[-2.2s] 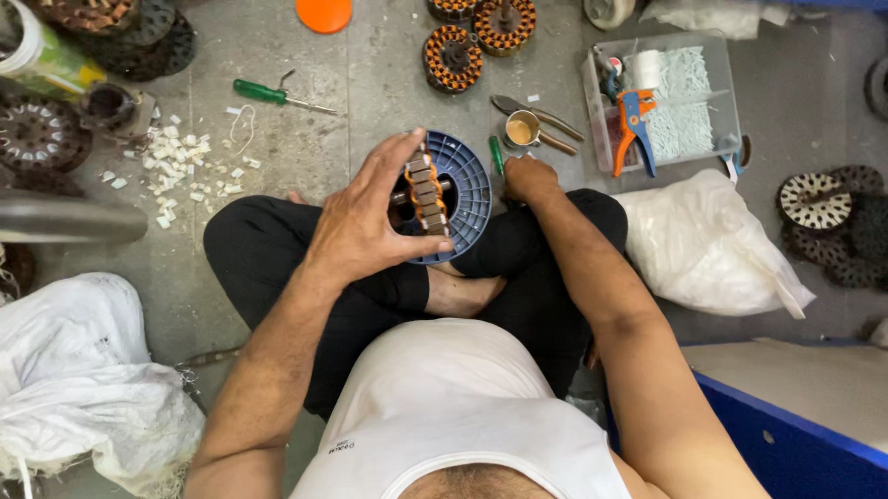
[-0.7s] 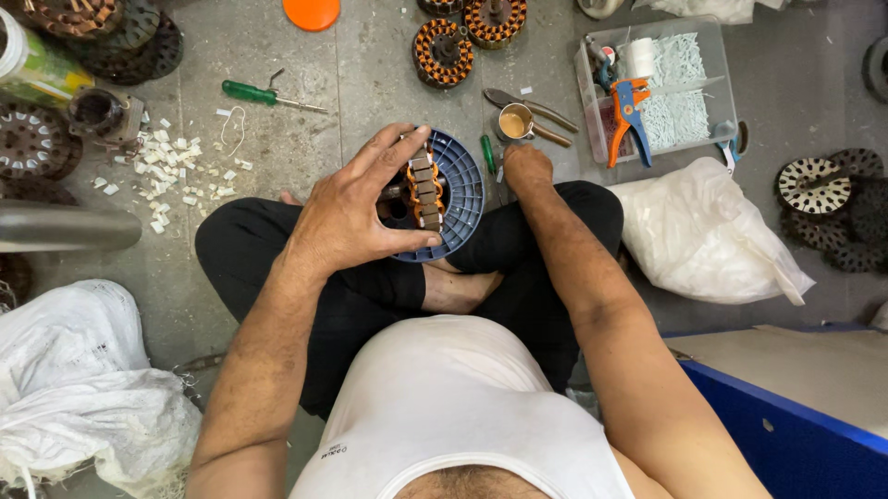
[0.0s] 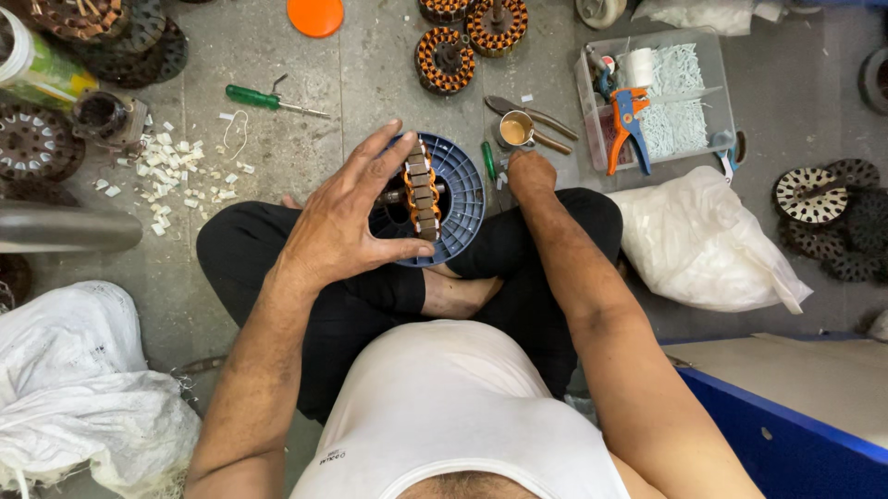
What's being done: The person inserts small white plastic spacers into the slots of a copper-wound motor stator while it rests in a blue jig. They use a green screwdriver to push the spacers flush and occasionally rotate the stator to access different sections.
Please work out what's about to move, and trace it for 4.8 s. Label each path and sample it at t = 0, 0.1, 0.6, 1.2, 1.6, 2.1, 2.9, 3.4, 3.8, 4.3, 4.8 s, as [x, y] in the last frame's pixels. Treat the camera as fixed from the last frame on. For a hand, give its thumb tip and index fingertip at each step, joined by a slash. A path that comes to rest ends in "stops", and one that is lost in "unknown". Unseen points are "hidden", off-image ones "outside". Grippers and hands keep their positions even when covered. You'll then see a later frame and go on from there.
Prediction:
copper-wound motor stator: [422, 191] [422, 191] [420, 199] [420, 199] [420, 199] [420, 199] [439, 215] [437, 204] stops
small white plastic spacer: hidden hidden hidden hidden [439, 326] [446, 326] [462, 224] [456, 219] [448, 215] stops
small white plastic spacer: hidden hidden hidden [477, 282] [507, 293] hidden hidden hidden hidden hidden hidden
left hand: [430, 264]/[410, 139] [428, 264]/[403, 142] [387, 251]/[340, 173] [442, 312]/[449, 277] [430, 325]/[442, 316] [440, 338]/[431, 324] [432, 233]/[442, 174] [426, 224]/[443, 171] [424, 223]/[442, 176] stops
right hand: [518, 163]/[520, 162] [518, 163]/[520, 161] [533, 160]/[533, 159] [495, 286]/[494, 281] [455, 332]/[449, 323] [460, 329]/[462, 317] [471, 237]/[473, 220] [461, 231]/[467, 215] [454, 226]/[459, 216] stops

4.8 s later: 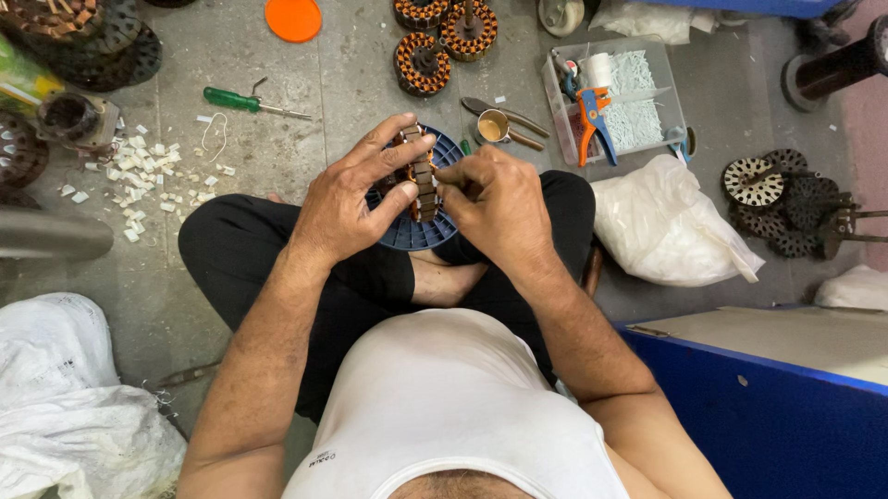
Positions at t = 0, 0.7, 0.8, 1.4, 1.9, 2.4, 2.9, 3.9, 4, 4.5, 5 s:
green-handled screwdriver: [466, 147] [466, 147] [466, 147] [466, 147] [466, 147] [466, 147] [466, 147] [466, 147] [466, 147] [461, 159] [546, 148]
left hand: [415, 192]/[429, 143] [414, 195]/[430, 146] [412, 197]/[429, 147] [408, 197]/[423, 146] [408, 198]/[422, 146] [408, 199]/[422, 146] [399, 197]/[421, 146] [422, 241]/[413, 136] [422, 240]/[413, 137] [405, 214]/[413, 137] [405, 207]/[413, 136]
right hand: [443, 187]/[444, 174] [435, 190]/[439, 182] [434, 193]/[440, 186] [432, 194]/[433, 183] [441, 187]/[440, 176] [436, 189]/[435, 178] [430, 184]/[440, 174] [479, 171]/[482, 165] [477, 165]/[479, 165] [477, 168]/[480, 166] [498, 183]/[513, 170]

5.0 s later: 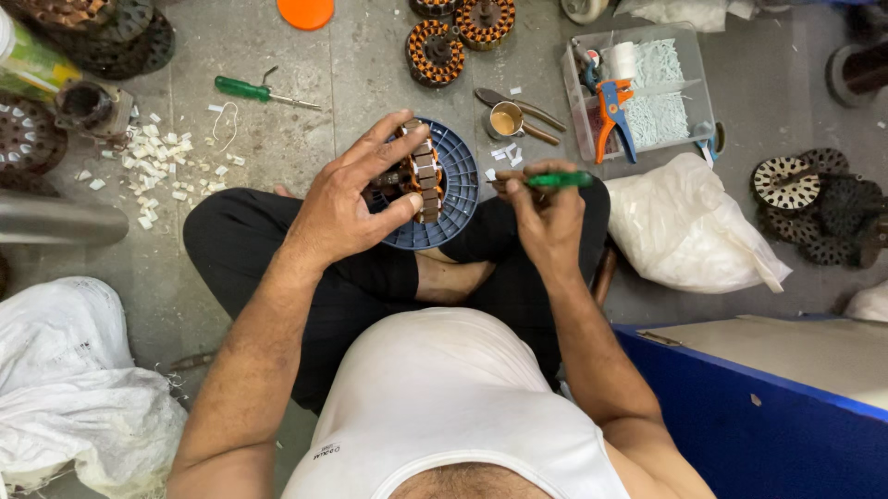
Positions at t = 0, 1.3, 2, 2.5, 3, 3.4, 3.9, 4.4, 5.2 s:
green-handled screwdriver: [549, 180] [513, 197] [514, 239] [523, 232] [500, 177] [469, 178] [486, 192] [509, 165] [510, 193]
left hand: [414, 207]/[424, 134] [417, 205]/[432, 142] [413, 204]/[429, 144] [423, 216]/[423, 140] [437, 229]/[417, 191] [439, 229]/[419, 192] [441, 228]/[417, 194] [440, 230]/[413, 203] [441, 228]/[417, 202]
right hand: [514, 182]/[530, 170] [461, 198]/[487, 183] [465, 213]/[487, 221] [470, 211]/[496, 210] [459, 188]/[480, 148] [444, 193]/[449, 161] [451, 196]/[466, 176] [467, 186]/[490, 155] [460, 194]/[485, 176]

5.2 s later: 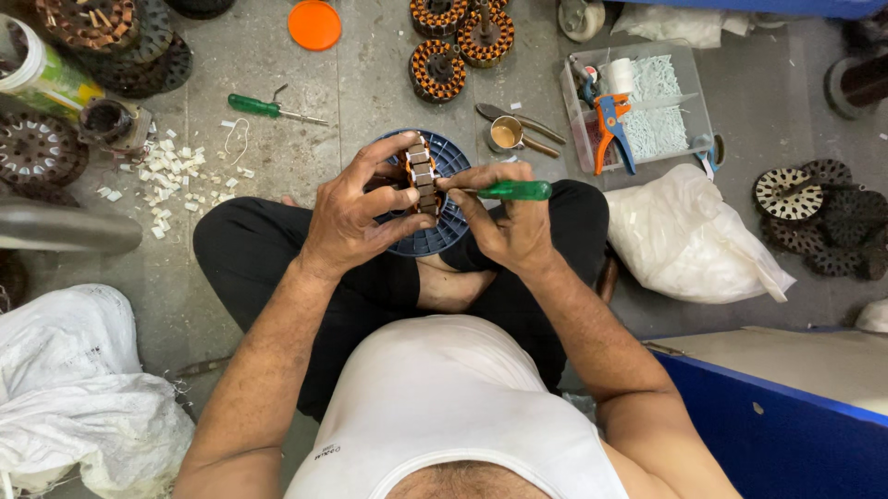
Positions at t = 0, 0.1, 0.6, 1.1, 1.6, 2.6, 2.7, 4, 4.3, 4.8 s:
green-handled screwdriver: [501, 190] [511, 179] [466, 157] hidden hidden hidden hidden hidden hidden hidden
small white plastic spacer: hidden hidden hidden hidden hidden hidden hidden hidden [442, 262] [437, 195]
left hand: [435, 226]/[411, 200] [436, 225]/[412, 197] [435, 227]/[408, 167] [403, 219]/[370, 163] [390, 218]/[362, 177] [384, 236]/[363, 211] [387, 241]/[367, 220] [445, 293]/[437, 281] [433, 277]/[430, 264] [415, 200]/[414, 147]
right hand: [454, 192]/[477, 175] [461, 188]/[488, 166] [487, 181]/[481, 166] [485, 169]/[486, 167] [487, 170]/[488, 169] [478, 184]/[481, 180] [484, 183]/[482, 180] [456, 283]/[459, 273] [459, 269]/[454, 254] [442, 207]/[445, 189]

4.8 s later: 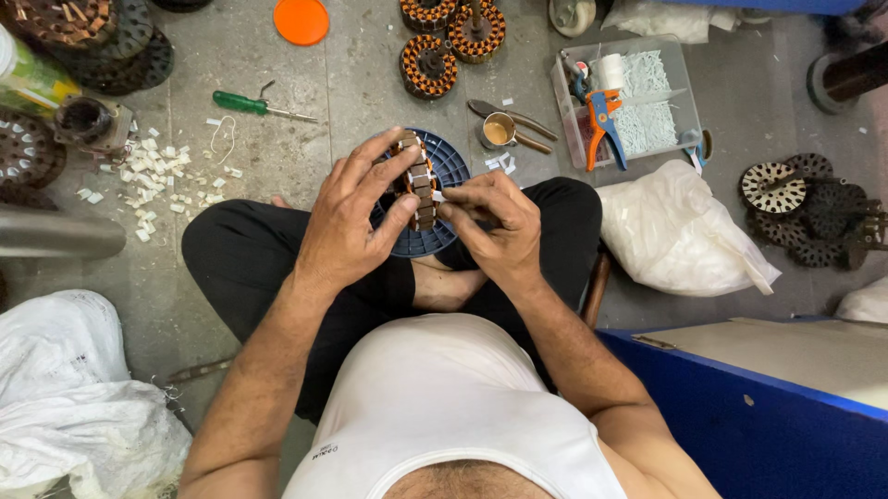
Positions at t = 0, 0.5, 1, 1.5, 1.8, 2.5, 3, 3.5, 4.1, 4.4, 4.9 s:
small white plastic spacer: hidden hidden hidden hidden hidden [477, 191] [433, 193] [432, 196] [430, 197] [428, 198] hidden
left hand: [417, 201]/[416, 148] [412, 203]/[416, 152] [414, 204]/[418, 153] [415, 202]/[418, 153] [414, 204]/[420, 154] [418, 219]/[419, 154] [417, 220]/[414, 155] [418, 222]/[417, 157] stops
right hand: [443, 208]/[447, 190] [442, 206]/[447, 192] [444, 207]/[445, 190] [445, 201]/[441, 187] [439, 200]/[441, 191] [436, 205]/[438, 191] [444, 200]/[443, 183] [443, 199]/[442, 188] [437, 202]/[437, 189] [433, 204]/[435, 190] [427, 200]/[441, 181]

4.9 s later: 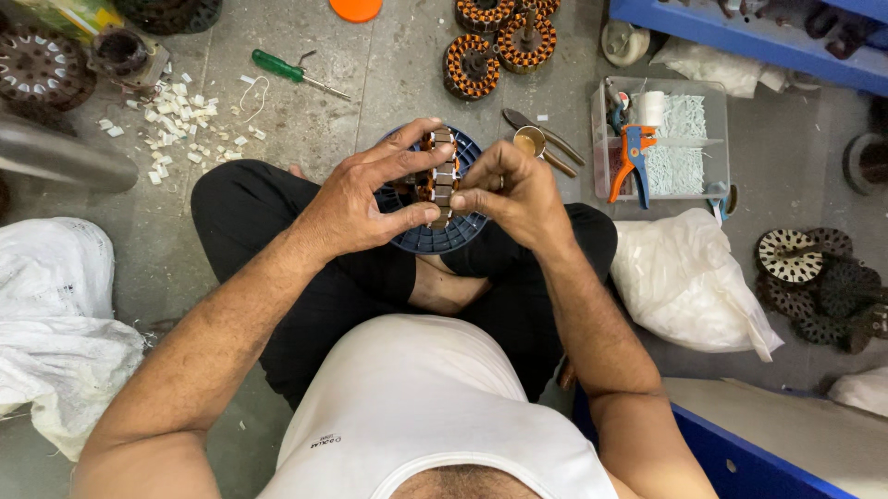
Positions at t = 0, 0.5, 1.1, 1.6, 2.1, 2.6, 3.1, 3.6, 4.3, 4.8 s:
copper-wound motor stator: [441, 177] [445, 179] [446, 178] [447, 182] [447, 183] [414, 174] [355, 128] [345, 101] [348, 41] [357, 46]
left hand: [436, 223]/[449, 155] [433, 206]/[447, 153] [435, 198]/[448, 154] [435, 199]/[444, 162] [445, 262]/[450, 140] [401, 243]/[383, 114] [310, 176]/[327, 67] [304, 115]/[317, 63] [329, 29]/[325, 21] [362, 45]/[335, 27]
right hand: [452, 198]/[470, 181] [460, 200]/[473, 183] [478, 204]/[476, 186] [472, 211]/[467, 190] [498, 224]/[497, 210] [493, 238]/[493, 222] stops

